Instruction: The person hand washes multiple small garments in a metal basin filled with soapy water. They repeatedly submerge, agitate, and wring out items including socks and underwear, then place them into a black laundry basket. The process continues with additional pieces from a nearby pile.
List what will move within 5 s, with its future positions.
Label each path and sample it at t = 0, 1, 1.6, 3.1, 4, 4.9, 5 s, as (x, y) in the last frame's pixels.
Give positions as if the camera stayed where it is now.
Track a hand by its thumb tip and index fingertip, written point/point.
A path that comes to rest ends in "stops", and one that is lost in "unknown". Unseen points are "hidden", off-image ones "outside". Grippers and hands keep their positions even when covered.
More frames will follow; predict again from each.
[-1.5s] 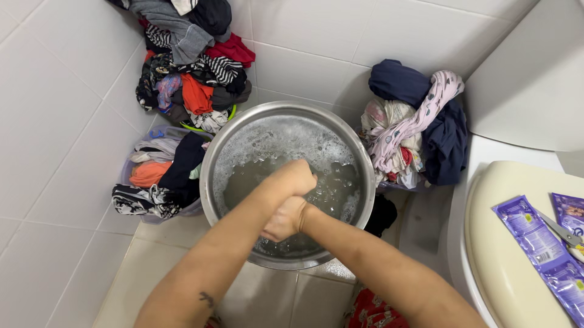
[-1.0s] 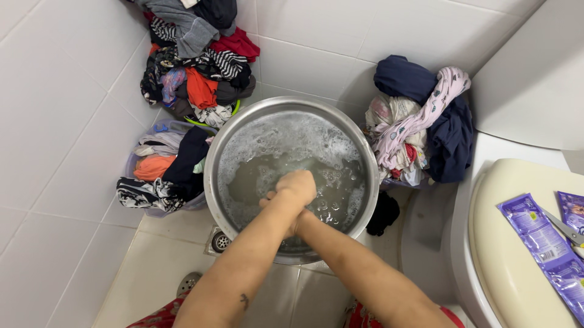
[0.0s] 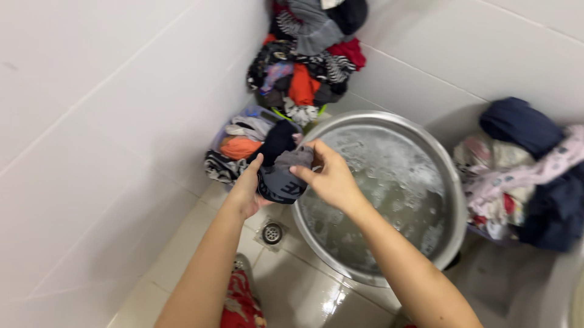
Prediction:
dark gray Nike underwear: (285, 177) (235, 153) stops
mint green underwear: hidden hidden hidden (389, 199) (356, 210) (380, 198) (386, 198)
left hand: (259, 156)/(273, 166) (215, 145)/(215, 146) (333, 194)/(330, 181) (339, 199)/(344, 196) (340, 227)/(338, 204) (362, 162)/(378, 167) (370, 158)/(375, 160)
right hand: (293, 170)/(297, 152) (257, 159)/(265, 148) (361, 173)/(367, 161) (424, 185)/(425, 179) (355, 224)/(368, 203) (406, 183)/(406, 171) (415, 183)/(410, 172)

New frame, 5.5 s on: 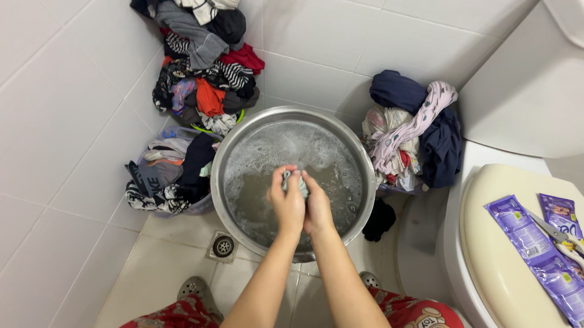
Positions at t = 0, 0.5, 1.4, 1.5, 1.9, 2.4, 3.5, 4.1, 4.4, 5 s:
mint green underwear: (295, 183) (296, 173) (303, 176) (301, 178) (292, 180) (287, 183) (188, 167) (166, 143) (176, 159) (176, 159)
left hand: (294, 174)/(294, 170) (276, 152)/(295, 146) (317, 188)/(313, 186) (315, 188)/(310, 187) (307, 195)/(296, 193) (295, 195)/(285, 187) (173, 169)/(162, 157) (139, 175)/(135, 168) (145, 174)/(142, 168) (185, 170)/(184, 164)
right hand: (305, 172)/(292, 174) (303, 148)/(299, 152) (298, 154)/(305, 158) (297, 154)/(302, 157) (291, 162)/(287, 165) (294, 165)/(285, 169) (187, 164)/(181, 154) (168, 141)/(163, 130) (184, 174)/(185, 153) (208, 161)/(204, 145)

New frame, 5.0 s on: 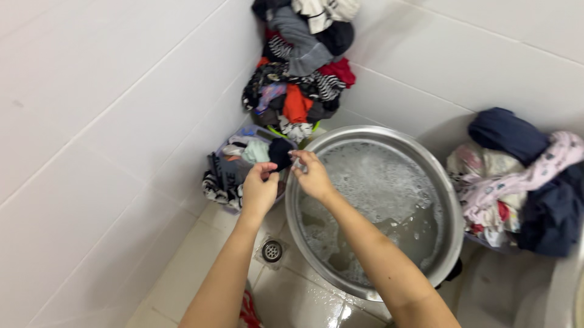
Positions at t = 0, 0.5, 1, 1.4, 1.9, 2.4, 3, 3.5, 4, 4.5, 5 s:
left hand: (275, 174)/(274, 168) (306, 183)/(307, 175) (332, 193)/(335, 187) (348, 187)/(351, 183) (372, 186)/(376, 183) (393, 195)/(396, 193) (420, 219)/(424, 216) (441, 237)/(444, 233) (481, 263)/(485, 260) outside outside
right hand: (294, 170)/(293, 152) (359, 181)/(361, 166) (430, 197)/(435, 182) (450, 206)/(454, 194) (452, 213)/(452, 203) (452, 223)/(454, 214) (485, 256)/(487, 244) (509, 287)/(512, 272) outside/(570, 320) outside outside

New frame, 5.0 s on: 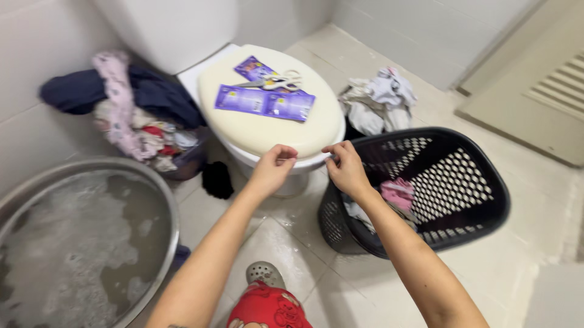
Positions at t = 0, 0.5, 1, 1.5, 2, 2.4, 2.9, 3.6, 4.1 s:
black plastic laundry basket: (415, 193) (407, 195) (402, 190) (382, 216) (392, 224) stops
bunch of beige and gray-white garments: (374, 215) (374, 215) (374, 215) (374, 215) (361, 228) (358, 230) (361, 226) (358, 237) (360, 218)
left hand: (293, 161)/(294, 156) (346, 203)/(316, 170) (328, 197)/(308, 156) (300, 183)/(308, 143) (336, 164)/(335, 133) (360, 162)/(365, 140) (357, 163)/(365, 140) (356, 169)/(366, 137) (355, 167)/(358, 146)
right hand: (328, 161)/(325, 152) (366, 185)/(364, 177) (371, 189)/(368, 182) (370, 194)/(368, 187) (361, 223)/(365, 212) (352, 236)/(349, 217) (340, 241)/(343, 218) (350, 227)/(339, 221) (365, 221)/(360, 209)

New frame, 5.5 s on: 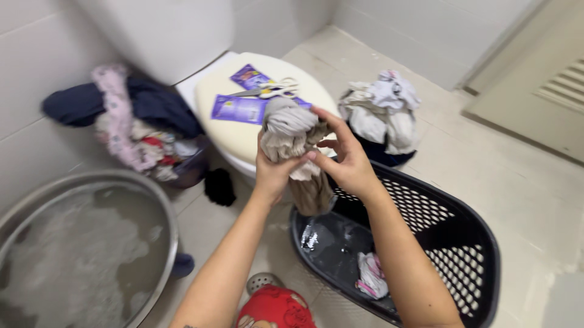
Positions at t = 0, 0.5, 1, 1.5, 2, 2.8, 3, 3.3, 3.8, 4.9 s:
black plastic laundry basket: (397, 248) (397, 248) (397, 248) (397, 248) (397, 248) (387, 241) (384, 236) (384, 241) (378, 231) (403, 214)
bunch of beige and gray-white garments: (297, 150) (143, 142) (49, 216) (77, 248) (84, 252) (84, 252) (84, 252) (84, 252) hidden hidden
left hand: (304, 156)/(279, 126) (175, 150)/(126, 118) (81, 217)/(13, 201) (90, 250)/(50, 232) (136, 191)/(126, 176) (314, 167)/(317, 156) (328, 173)/(331, 164) (341, 174)/(344, 165) (364, 174)/(369, 167) (373, 177)/(378, 173)
right hand: (310, 157)/(317, 112) (208, 185)/(210, 143) (153, 214)/(150, 183) (158, 219)/(155, 194) (205, 198)/(202, 174) (367, 177)/(367, 161) (392, 179)/(395, 159) (399, 182)/(402, 169) (410, 177)/(408, 167) (376, 225)/(381, 217)

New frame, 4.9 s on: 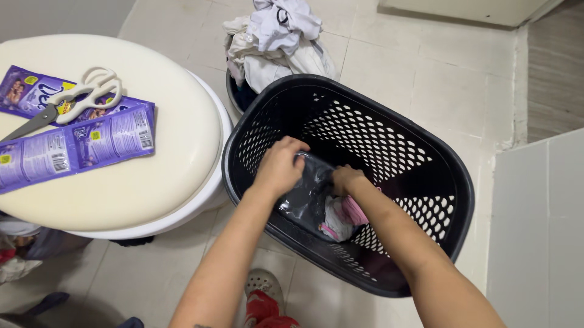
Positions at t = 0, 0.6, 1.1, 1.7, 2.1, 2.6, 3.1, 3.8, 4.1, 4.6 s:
pink and white garment: (345, 216) (353, 214) (351, 211) (329, 194) (323, 175) (317, 158) (323, 127) (289, 160) (193, 186) outside
left hand: (300, 160)/(305, 151) (296, 160)/(300, 155) (294, 158)/(297, 153) (301, 161)/(297, 135) (332, 186)/(296, 115) (311, 134)/(282, 108) (305, 90)/(313, 83) (253, 143)/(276, 127) (166, 167)/(207, 137) outside
right hand: (329, 194)/(331, 181) (336, 226)/(335, 204) (334, 212)/(335, 209) (331, 171)/(334, 171) (323, 136)/(323, 137) (344, 114)/(331, 108) (312, 190)/(317, 176) (350, 97)/(318, 99) (275, 106)/(254, 115) (55, 183)/(42, 185)

